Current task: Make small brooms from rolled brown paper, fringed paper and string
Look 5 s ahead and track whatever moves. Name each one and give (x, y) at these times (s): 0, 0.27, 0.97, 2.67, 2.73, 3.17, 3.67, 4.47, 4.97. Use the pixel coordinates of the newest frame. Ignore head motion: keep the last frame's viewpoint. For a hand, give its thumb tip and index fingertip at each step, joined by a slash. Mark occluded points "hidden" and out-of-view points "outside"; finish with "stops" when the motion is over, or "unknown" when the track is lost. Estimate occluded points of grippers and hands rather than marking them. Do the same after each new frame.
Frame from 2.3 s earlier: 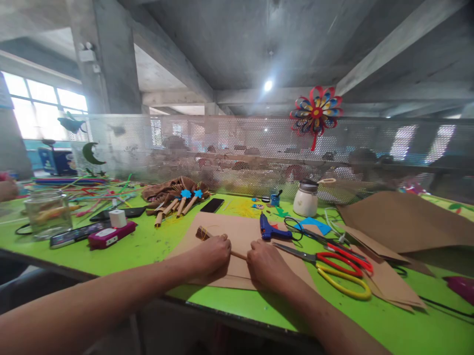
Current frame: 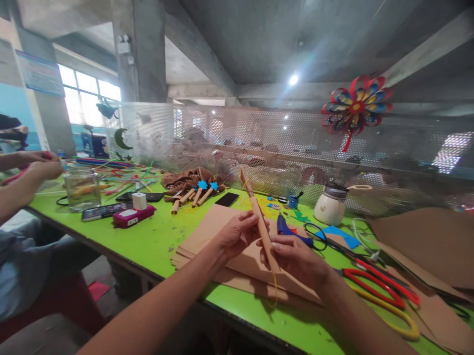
small brown paper broom: (260, 221) (258, 220) (259, 218) (250, 219) (250, 220) (251, 223) (253, 227) (267, 226) (267, 226)
blue hot glue gun: (288, 232) (288, 232) (288, 232) (285, 229) (286, 229) (287, 225) (310, 207) (307, 221) (307, 225)
short yellow string: (246, 183) (247, 186) (251, 184) (246, 191) (247, 192) (249, 194) (252, 197) (272, 192) (272, 192)
right hand: (273, 246)/(262, 248) (263, 244)/(256, 251) (258, 242)/(256, 251) (300, 239)/(290, 229) (299, 238)/(290, 227) (290, 235)/(290, 229) (306, 213)/(305, 211) (314, 229)/(307, 239) (314, 236)/(310, 246)

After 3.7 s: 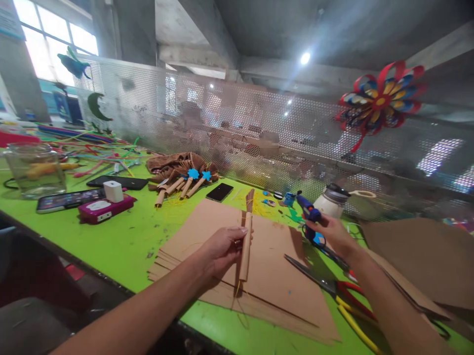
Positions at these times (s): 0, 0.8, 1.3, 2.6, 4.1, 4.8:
small brown paper broom: (247, 235) (264, 237) (264, 238) (266, 241) (264, 239) (260, 238)
blue hot glue gun: (310, 214) (312, 237) (310, 240) (309, 241) (309, 246) (304, 264)
short yellow string: (250, 200) (273, 197) (274, 197) (276, 202) (275, 201) (270, 199)
left hand: (249, 233)/(252, 233) (269, 233)/(270, 234) (269, 233)/(269, 236) (271, 236)/(270, 241) (271, 235)/(268, 241) (266, 231)/(266, 234)
right hand: (306, 222)/(304, 217) (320, 251)/(309, 259) (319, 258)/(311, 265) (316, 259)/(305, 247) (319, 266)/(304, 245) (319, 283)/(302, 263)

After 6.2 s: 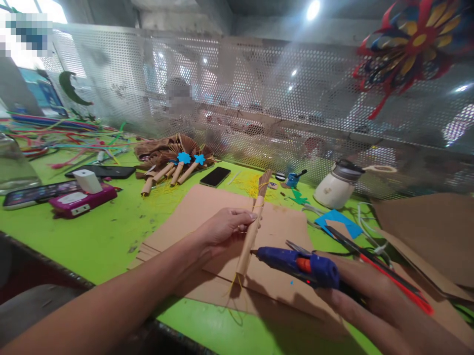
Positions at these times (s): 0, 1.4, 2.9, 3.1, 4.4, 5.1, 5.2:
small brown paper broom: (253, 227) (251, 222) (234, 253) (234, 248) (242, 245) stops
blue hot glue gun: (302, 265) (297, 226) stops
short yellow string: (264, 183) (253, 172) (203, 229) (201, 227) (208, 220) stops
left hand: (261, 219)/(259, 222) (259, 216)/(258, 215) (234, 263)/(234, 261) (243, 260)/(248, 262) (251, 249)/(250, 255) (251, 250)/(249, 252) (251, 249)/(249, 251)
right hand: (327, 294)/(304, 259) (304, 236)/(297, 218) (269, 270)/(273, 283) (268, 271)/(274, 284) (275, 270)/(278, 279) stops

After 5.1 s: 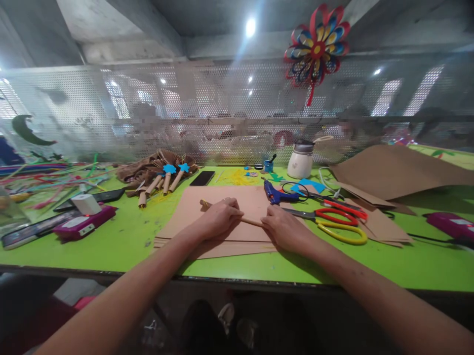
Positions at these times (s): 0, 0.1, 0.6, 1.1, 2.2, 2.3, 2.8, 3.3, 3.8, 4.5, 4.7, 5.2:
small brown paper broom: (236, 217) (236, 217) (235, 216) (235, 216) (236, 215) (236, 215) (235, 216) (235, 216) (235, 216) (234, 216) (239, 197) (246, 175)
short yellow string: (204, 204) (205, 204) (205, 204) (205, 205) (205, 204) (205, 204) (205, 205) (204, 204) (205, 205) (215, 184) (219, 177) (232, 145)
left hand: (243, 216)/(242, 221) (243, 215)/(243, 221) (242, 216)/(244, 220) (243, 215)/(244, 220) (243, 216)/(245, 220) (243, 216)/(245, 220) (242, 215)/(244, 221) (242, 216)/(244, 221) (241, 217)/(243, 222) (226, 201)/(232, 190) (213, 190)/(218, 185) (263, 182)/(262, 185)
right hand: (264, 225)/(269, 232) (263, 225)/(269, 232) (264, 225)/(267, 231) (264, 225)/(268, 231) (263, 226)/(266, 231) (263, 225)/(267, 231) (263, 225)/(267, 232) (263, 225)/(267, 231) (258, 223)/(263, 227) (256, 221)/(258, 227) (257, 211)/(258, 220) (261, 200)/(256, 201)

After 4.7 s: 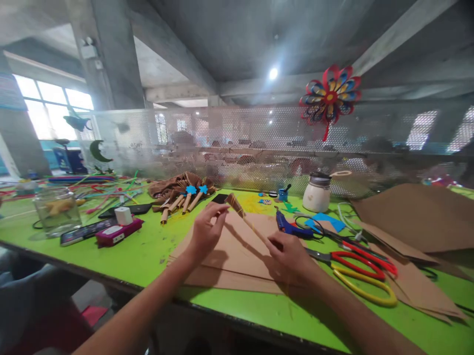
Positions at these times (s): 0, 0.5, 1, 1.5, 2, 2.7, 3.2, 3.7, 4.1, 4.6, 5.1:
small brown paper broom: (252, 225) (260, 204) (267, 211) (263, 221) (260, 226) (262, 214) (263, 215) (264, 216) (266, 222) (266, 222) (263, 218)
short yellow string: (235, 203) (249, 176) (259, 178) (250, 185) (250, 185) (263, 178) (264, 179) (266, 179) stops
left hand: (229, 215)/(234, 211) (275, 214)/(274, 216) (277, 224)/(279, 227) (258, 210)/(269, 215) (264, 215)/(267, 217) (267, 217)/(271, 217) (268, 218)/(269, 219) (269, 222)/(273, 226) (273, 225)/(275, 228) (272, 223)/(274, 227) (269, 219)/(271, 224)
right hand: (269, 242)/(269, 251) (272, 231)/(268, 231) (272, 229)/(267, 231) (270, 233)/(264, 235) (265, 241)/(260, 243) (262, 242)/(259, 244) (262, 243)/(259, 244) (261, 245)/(258, 245) (269, 236)/(268, 240) (270, 238)/(268, 240) (279, 227)/(280, 231)

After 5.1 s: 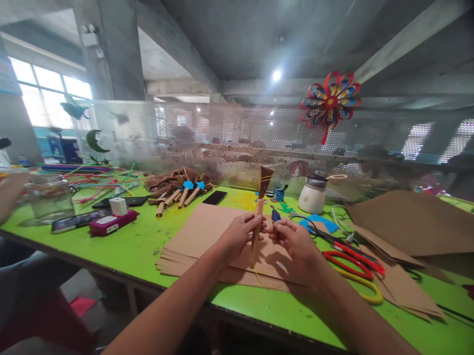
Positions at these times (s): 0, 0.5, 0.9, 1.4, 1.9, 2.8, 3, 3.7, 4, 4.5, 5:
small brown paper broom: (258, 215) (290, 239) (270, 223) (275, 240) (257, 212) (277, 223) (276, 224) (273, 220) (274, 222) (272, 219) (262, 209)
short yellow string: (265, 179) (319, 220) (348, 202) (341, 204) hidden hidden hidden hidden hidden hidden hidden
left hand: (264, 217)/(266, 222) (277, 249)/(284, 258) (263, 230)/(269, 238) (265, 244)/(269, 254) (257, 218)/(258, 224) (276, 234)/(278, 236) (276, 232)/(276, 238) (274, 230)/(273, 234) (272, 229)/(273, 230) (270, 227)/(269, 227) (263, 217)/(262, 221)
right hand: (274, 224)/(274, 229) (320, 203)/(320, 203) (368, 201)/(366, 197) (369, 199)/(371, 196) (339, 201)/(341, 196) (281, 225)/(279, 224) (279, 226)/(277, 226) (286, 221)/(283, 219) (287, 223)/(283, 221) (291, 221)/(292, 222) (326, 205)/(329, 203)

